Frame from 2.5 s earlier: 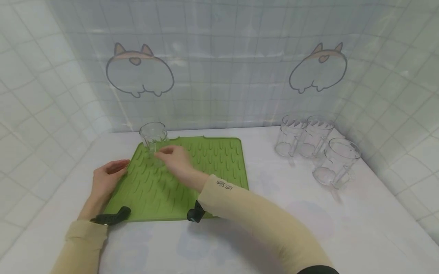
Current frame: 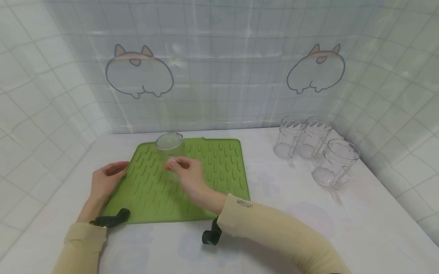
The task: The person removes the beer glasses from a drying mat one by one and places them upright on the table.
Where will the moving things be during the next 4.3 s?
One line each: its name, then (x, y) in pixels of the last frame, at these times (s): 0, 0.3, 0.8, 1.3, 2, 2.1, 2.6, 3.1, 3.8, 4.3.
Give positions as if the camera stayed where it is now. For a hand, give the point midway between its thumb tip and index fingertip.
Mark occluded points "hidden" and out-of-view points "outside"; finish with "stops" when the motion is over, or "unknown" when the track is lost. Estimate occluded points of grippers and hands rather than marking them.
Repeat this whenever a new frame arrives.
clear glass beer mug: (171, 151) (184, 156) (199, 161) (213, 164) (236, 163) (239, 163) (248, 162) (256, 165) (255, 162) (254, 161)
left hand: (117, 166) (117, 166) (118, 166) (117, 166) (118, 166) (118, 166) (118, 166) (119, 166) (119, 166) (129, 155)
right hand: (160, 163) (173, 165) (192, 170) (209, 174) (232, 174) (234, 174) (244, 175) (252, 178) (249, 178) (249, 179)

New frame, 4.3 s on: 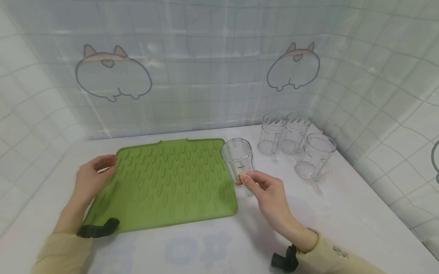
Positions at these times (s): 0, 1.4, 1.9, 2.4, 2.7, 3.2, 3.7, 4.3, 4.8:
clear glass beer mug: (238, 161) (232, 171) (225, 177) (225, 178) (224, 178) (223, 179) (217, 173) (213, 168) (211, 165)
left hand: (107, 162) (194, 180) (201, 182) (203, 183) (203, 185) (204, 186) (195, 180) (189, 174) (185, 171)
right hand: (234, 179) (224, 199) (218, 206) (215, 209) (213, 211) (212, 212) (220, 202) (231, 186) (228, 188)

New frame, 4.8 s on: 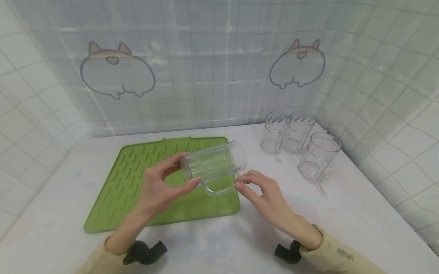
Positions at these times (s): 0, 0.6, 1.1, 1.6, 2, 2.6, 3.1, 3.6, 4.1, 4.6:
clear glass beer mug: (213, 163) (217, 162) (221, 170) (225, 175) (236, 164) (260, 158) (278, 159) (285, 159) (291, 157) (292, 155)
left hand: (188, 169) (193, 176) (199, 185) (204, 193) (181, 175) (126, 158) (99, 166) (99, 170) stops
right hand: (230, 187) (235, 180) (236, 183) (230, 192) (237, 186) (261, 178) (280, 175) (289, 169) (295, 167) (297, 166)

